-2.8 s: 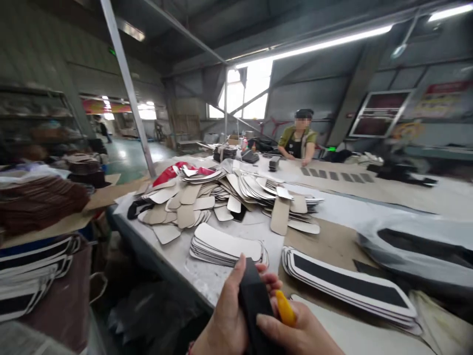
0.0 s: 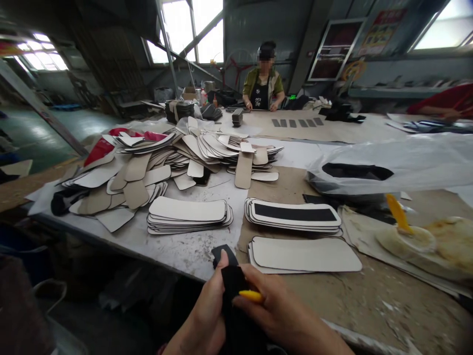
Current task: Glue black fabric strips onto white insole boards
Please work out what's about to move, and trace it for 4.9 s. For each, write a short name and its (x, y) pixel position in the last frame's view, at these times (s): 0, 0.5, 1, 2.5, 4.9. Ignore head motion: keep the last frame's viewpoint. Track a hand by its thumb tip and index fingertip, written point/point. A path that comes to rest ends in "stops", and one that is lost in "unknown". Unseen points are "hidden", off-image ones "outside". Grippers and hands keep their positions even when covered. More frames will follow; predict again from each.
bundle of black fabric strips: (231, 288) (230, 298) (225, 291) hidden (232, 249)
yellow-handled glue brush: (251, 295) (251, 299) hidden (370, 253) (302, 278)

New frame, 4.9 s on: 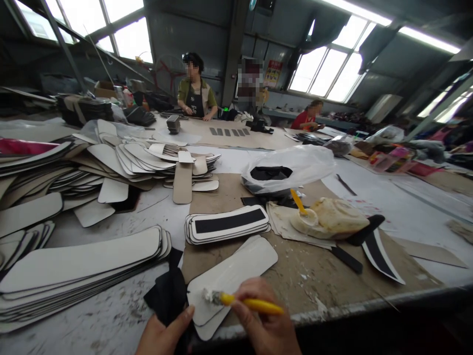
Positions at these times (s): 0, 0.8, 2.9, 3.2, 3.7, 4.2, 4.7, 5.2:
bundle of black fabric strips: (169, 294) (169, 289) (134, 324) (146, 295) (159, 288) (158, 281) stops
yellow-handled glue brush: (242, 303) (276, 260) (247, 305) (219, 270) (210, 271) (260, 263) (268, 263) (268, 262)
single black fabric strip: hidden hidden (229, 328) (238, 297) (232, 293) (222, 289) (223, 288) (226, 288)
left hand: (198, 300)/(191, 319) (195, 298)/(188, 316) (172, 330)/outside (176, 295)/(177, 302) (192, 288)/(187, 312) (184, 295)/(170, 318) (190, 294)/(174, 318) (189, 294)/(176, 310)
right hand: (238, 300)/(237, 303) (272, 256)/(274, 257) (227, 319)/(245, 329) (208, 288)/(222, 290) (207, 284)/(215, 293) (251, 279)/(258, 285) (263, 268)/(263, 270) (263, 270)/(261, 271)

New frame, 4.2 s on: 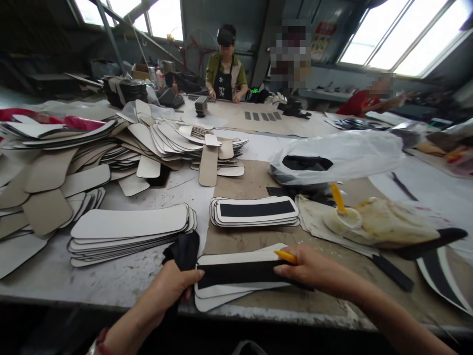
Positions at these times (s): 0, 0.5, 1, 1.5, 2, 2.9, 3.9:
yellow-handled glue brush: (287, 256) (292, 257) (292, 256) (292, 256) (296, 256) (298, 255) (320, 256)
single black fabric strip: (244, 273) (243, 272) (246, 272) (247, 270) (246, 270) (247, 271) (256, 267)
white insole board: (244, 273) (244, 273) (244, 273) (244, 273) (244, 273) (244, 273) (255, 272)
left hand: (207, 270)/(195, 287) (213, 270)/(198, 288) (212, 270)/(200, 281) (210, 266)/(201, 285) (213, 266)/(199, 290) (216, 266)/(200, 288) (200, 271)/(197, 265)
right hand: (275, 270)/(281, 277) (286, 261)/(285, 263) (286, 263)/(283, 263) (285, 262)/(283, 264) (291, 262)/(293, 264) (294, 262)/(298, 260) (304, 254)/(311, 260)

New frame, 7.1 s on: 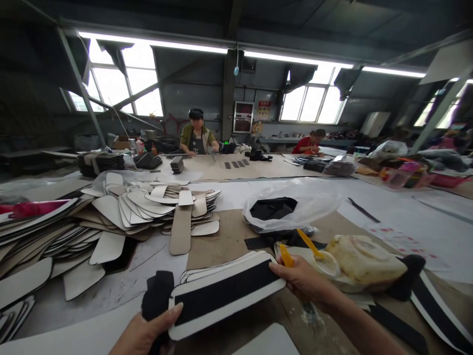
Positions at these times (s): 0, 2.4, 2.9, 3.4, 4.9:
bundle of black fabric strips: (158, 296) hidden hidden outside outside
yellow-handled glue brush: (290, 262) (388, 274) (350, 263) outside outside
right hand: (269, 262)/(281, 271) (377, 270)/(378, 268) (345, 261)/(343, 262) outside outside

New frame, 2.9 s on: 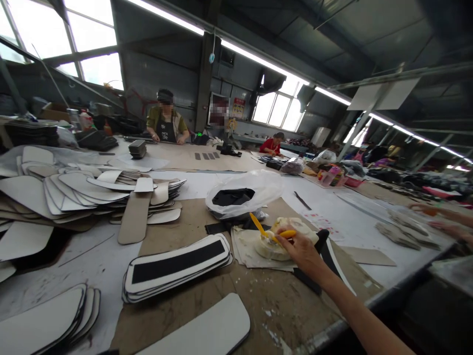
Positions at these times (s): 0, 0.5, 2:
yellow-handled glue brush: (282, 235) (243, 323) (237, 337)
right hand: (279, 233)/(278, 235) (246, 315)/(249, 305) (230, 350)/(222, 339)

